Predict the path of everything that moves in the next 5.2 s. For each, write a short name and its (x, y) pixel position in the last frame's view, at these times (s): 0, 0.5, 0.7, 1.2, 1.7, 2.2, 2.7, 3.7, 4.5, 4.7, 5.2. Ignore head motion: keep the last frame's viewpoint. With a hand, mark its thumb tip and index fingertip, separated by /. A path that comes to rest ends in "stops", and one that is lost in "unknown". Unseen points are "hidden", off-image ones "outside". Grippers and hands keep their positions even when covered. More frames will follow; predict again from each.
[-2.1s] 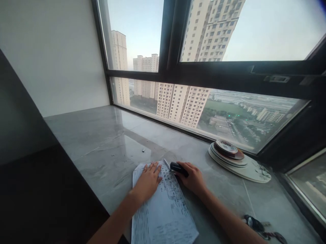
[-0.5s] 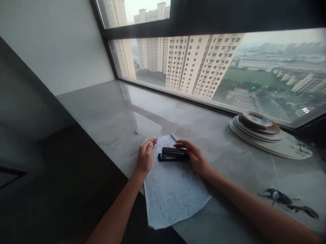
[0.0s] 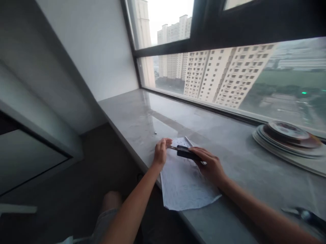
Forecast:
black stapler: (188, 153) (187, 155) (194, 152) (188, 162) (188, 161) (189, 154) (189, 157) (186, 156) (186, 156) (186, 156) (190, 152)
left hand: (164, 139)/(172, 141) (173, 142)/(175, 145) (161, 140)/(164, 139) (183, 127)/(185, 128) (187, 130)/(188, 126) (164, 146)/(168, 144) (157, 135)/(159, 134) (172, 155)/(178, 150) (174, 157)/(178, 156) (173, 157)/(177, 157) (171, 157)/(172, 148)
right hand: (194, 158)/(189, 150) (200, 165)/(189, 163) (197, 156)/(194, 149) (192, 165)/(188, 158) (192, 165)/(188, 157) (194, 159)/(191, 152) (193, 161)/(190, 155) (192, 161)/(187, 153) (192, 161)/(188, 154) (191, 160)/(187, 153) (192, 156)/(189, 148)

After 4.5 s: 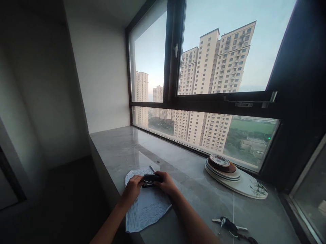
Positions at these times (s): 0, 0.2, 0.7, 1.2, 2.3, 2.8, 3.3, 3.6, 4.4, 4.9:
black stapler: (152, 180) (152, 180) (154, 176) (154, 175) (150, 182) (150, 183) (158, 183) (157, 183) (156, 180) (150, 176)
left hand: (143, 182)/(147, 180) (142, 181)/(145, 181) (141, 181)/(143, 174) (145, 184)/(147, 170) (154, 162)/(158, 161) (134, 163)/(136, 159) (149, 177)/(153, 175) (145, 171)/(149, 174) (135, 170)/(146, 173) (142, 171)/(145, 173)
right hand: (155, 183)/(153, 178) (155, 183)/(153, 177) (156, 179)/(155, 173) (155, 178)/(155, 173) (152, 187)/(152, 180) (154, 188)/(153, 181) (163, 170)/(160, 179) (161, 171)/(161, 179) (155, 184)/(153, 179) (159, 180)/(148, 177)

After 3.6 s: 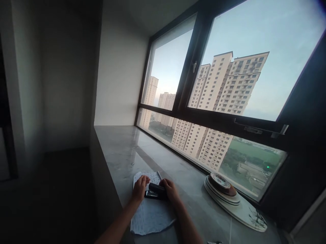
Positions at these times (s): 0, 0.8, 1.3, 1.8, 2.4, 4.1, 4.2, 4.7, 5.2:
black stapler: (156, 191) (156, 188) (150, 182) (163, 181) (155, 195) (157, 192) (160, 187) stops
left hand: (146, 176)/(149, 180) (137, 173)/(146, 178) (143, 175)/(145, 178) (142, 175)/(143, 178) (154, 165)/(154, 165) (146, 175)/(148, 177) (147, 177)/(149, 176) (148, 178)/(148, 177) (151, 181)/(151, 182)
right hand: (162, 179)/(160, 187) (154, 191)/(153, 186) (158, 188)/(148, 183) (161, 183)/(162, 179) (156, 202)/(154, 196) (156, 197)/(157, 193) (158, 191)/(158, 187) stops

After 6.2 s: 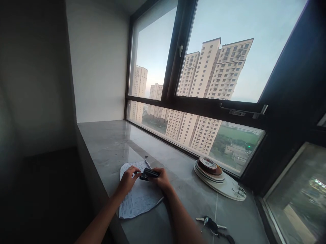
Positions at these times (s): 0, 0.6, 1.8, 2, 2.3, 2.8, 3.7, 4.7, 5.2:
black stapler: (149, 175) (147, 174) (148, 176) (150, 173) (156, 169) (160, 169) (165, 182) (163, 186) (162, 187)
left hand: (141, 172)/(141, 173) (142, 175)/(144, 166) (143, 175)/(146, 172) (142, 174)/(145, 171) (140, 175)/(142, 170) (145, 183)/(145, 174) (148, 183)/(146, 173) (156, 191)/(155, 178) (155, 192)/(152, 176)
right hand: (149, 178)/(148, 174) (147, 179)/(147, 175) (147, 177)/(148, 173) (146, 177)/(147, 173) (152, 169)/(154, 168) (157, 169)/(159, 168) (156, 173)/(160, 179) (156, 178)/(156, 181) (154, 179)/(154, 181)

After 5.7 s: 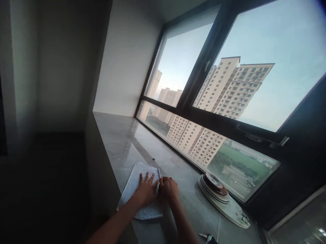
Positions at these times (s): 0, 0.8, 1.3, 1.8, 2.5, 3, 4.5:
black stapler: (162, 188) (165, 180) (169, 180) (170, 185) (167, 180) (170, 182) (167, 183)
handwritten paper sheets: (143, 192) (144, 195) (154, 202) (152, 198) (151, 206) (154, 204) (153, 204)
left hand: (161, 194)/(161, 180) (157, 196)/(160, 181) (161, 193)/(161, 181) (159, 193)/(157, 178) (156, 200)/(162, 191) (161, 196)/(164, 185) (159, 196)/(161, 189)
right hand: (163, 180)/(162, 184) (166, 184)/(161, 175) (170, 184)/(167, 174) (169, 181)/(166, 178) (168, 179)/(165, 177) (169, 180)/(168, 177) (164, 186)/(162, 178)

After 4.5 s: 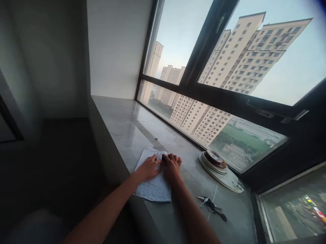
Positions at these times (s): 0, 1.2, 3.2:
black stapler: (166, 159) (172, 156) (160, 157)
left hand: (158, 170)/(160, 164) (156, 167)/(160, 159) (154, 151)/(154, 155)
right hand: (163, 162)/(161, 155) (173, 158)/(174, 157) (160, 159)/(160, 157)

